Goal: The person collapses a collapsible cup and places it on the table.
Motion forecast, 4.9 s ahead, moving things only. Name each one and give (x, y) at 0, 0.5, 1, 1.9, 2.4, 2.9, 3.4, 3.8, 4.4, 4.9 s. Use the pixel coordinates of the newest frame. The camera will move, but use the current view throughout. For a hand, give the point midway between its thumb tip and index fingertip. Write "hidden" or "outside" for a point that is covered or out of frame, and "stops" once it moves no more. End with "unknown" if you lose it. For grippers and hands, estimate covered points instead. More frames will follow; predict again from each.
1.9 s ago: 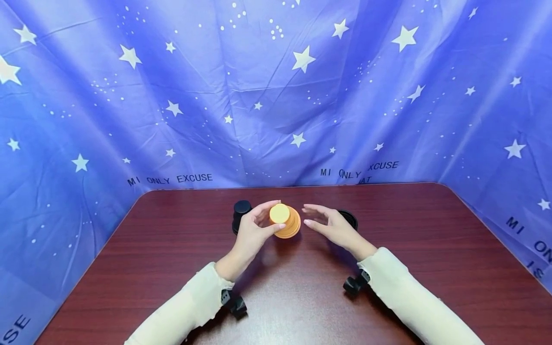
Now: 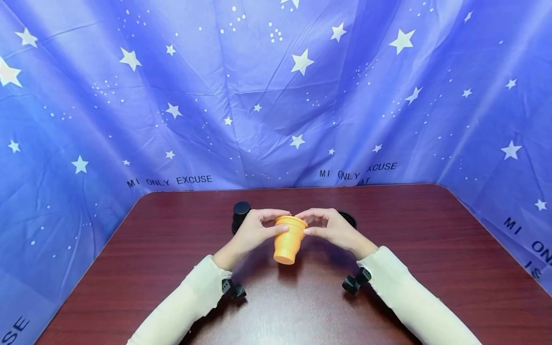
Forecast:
orange collapsible cup: (289, 238) (291, 237) (293, 234) (300, 220) (295, 222) (296, 236) (298, 224) (296, 226) (295, 235) (297, 222)
left hand: (293, 223) (292, 224) (290, 220) (293, 209) (291, 209) (299, 218) (296, 212) (294, 214) (299, 220) (293, 212)
right hand: (303, 227) (302, 226) (301, 223) (309, 209) (307, 214) (299, 226) (306, 215) (305, 215) (301, 224) (309, 213)

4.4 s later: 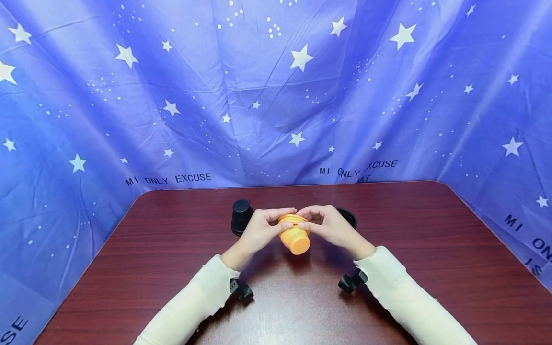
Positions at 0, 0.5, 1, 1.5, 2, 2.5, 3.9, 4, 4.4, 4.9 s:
orange collapsible cup: (295, 234) (296, 221) (295, 221) (295, 230) (297, 218) (295, 219) (298, 221) (298, 221) (295, 222) (295, 230)
left hand: (298, 218) (293, 210) (293, 211) (296, 217) (291, 211) (290, 211) (296, 211) (296, 212) (294, 213) (298, 218)
right hand: (300, 223) (308, 211) (308, 211) (300, 220) (308, 209) (308, 209) (306, 211) (307, 210) (305, 211) (297, 221)

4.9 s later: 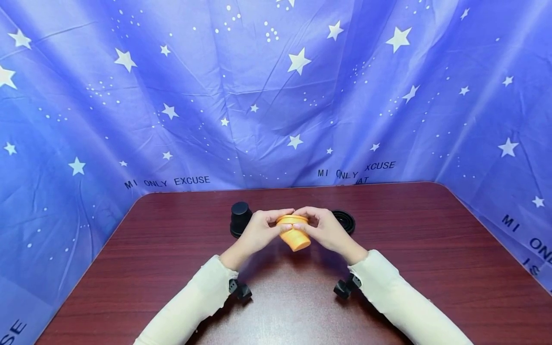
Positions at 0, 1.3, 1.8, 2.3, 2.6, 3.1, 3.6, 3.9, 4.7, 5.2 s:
orange collapsible cup: (294, 232) (294, 224) (292, 227) (289, 223) (288, 223) (294, 215) stops
left hand: (297, 220) (294, 215) (292, 223) (292, 218) (291, 219) (290, 209) stops
right hand: (296, 223) (303, 214) (299, 218) (296, 219) (296, 220) (304, 211) (304, 212) (302, 213) (297, 217) (301, 213)

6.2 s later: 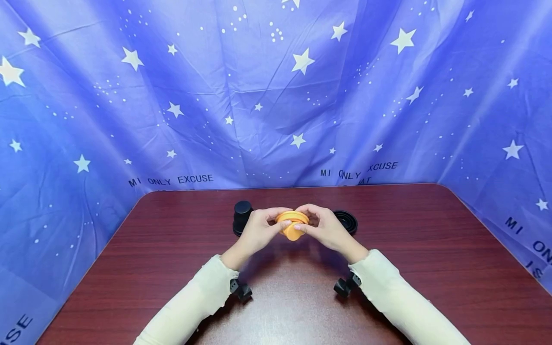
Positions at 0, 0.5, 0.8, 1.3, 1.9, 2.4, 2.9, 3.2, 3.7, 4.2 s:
right hand: (297, 222) (303, 221) (305, 214) (302, 218) (300, 223) (305, 213) (303, 216) (299, 222) (300, 223) (302, 219)

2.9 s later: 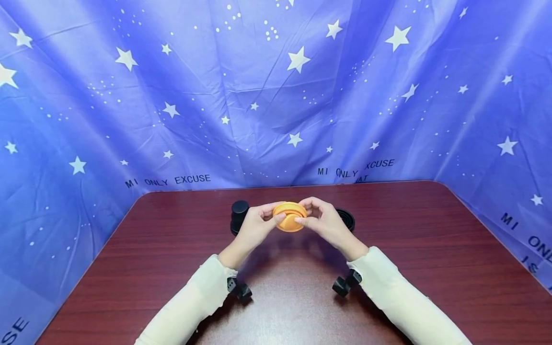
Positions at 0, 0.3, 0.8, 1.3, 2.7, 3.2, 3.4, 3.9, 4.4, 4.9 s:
left hand: (291, 211) (294, 216) (294, 215) (296, 213) (291, 210) (291, 214) (291, 213) (290, 213) (280, 211) (251, 195)

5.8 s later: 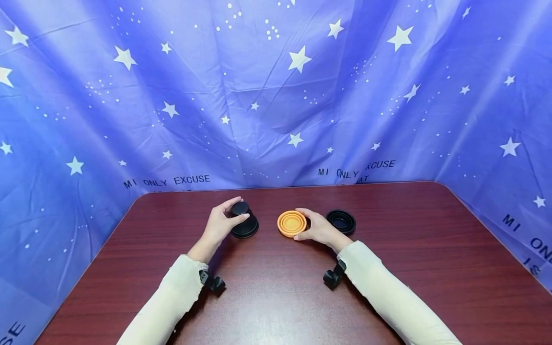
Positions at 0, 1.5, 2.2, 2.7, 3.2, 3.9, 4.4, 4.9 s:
black collapsible cup: (243, 218) (288, 223) (285, 238) (284, 238) (287, 237) (290, 230) (292, 222) (293, 233)
left hand: (248, 207) (291, 218) (286, 214) (288, 221) (288, 218) (289, 214) (288, 211) (291, 216)
right hand: (299, 224) (302, 219) (300, 226) (300, 226) (297, 225) (299, 218) (304, 211) (301, 219)

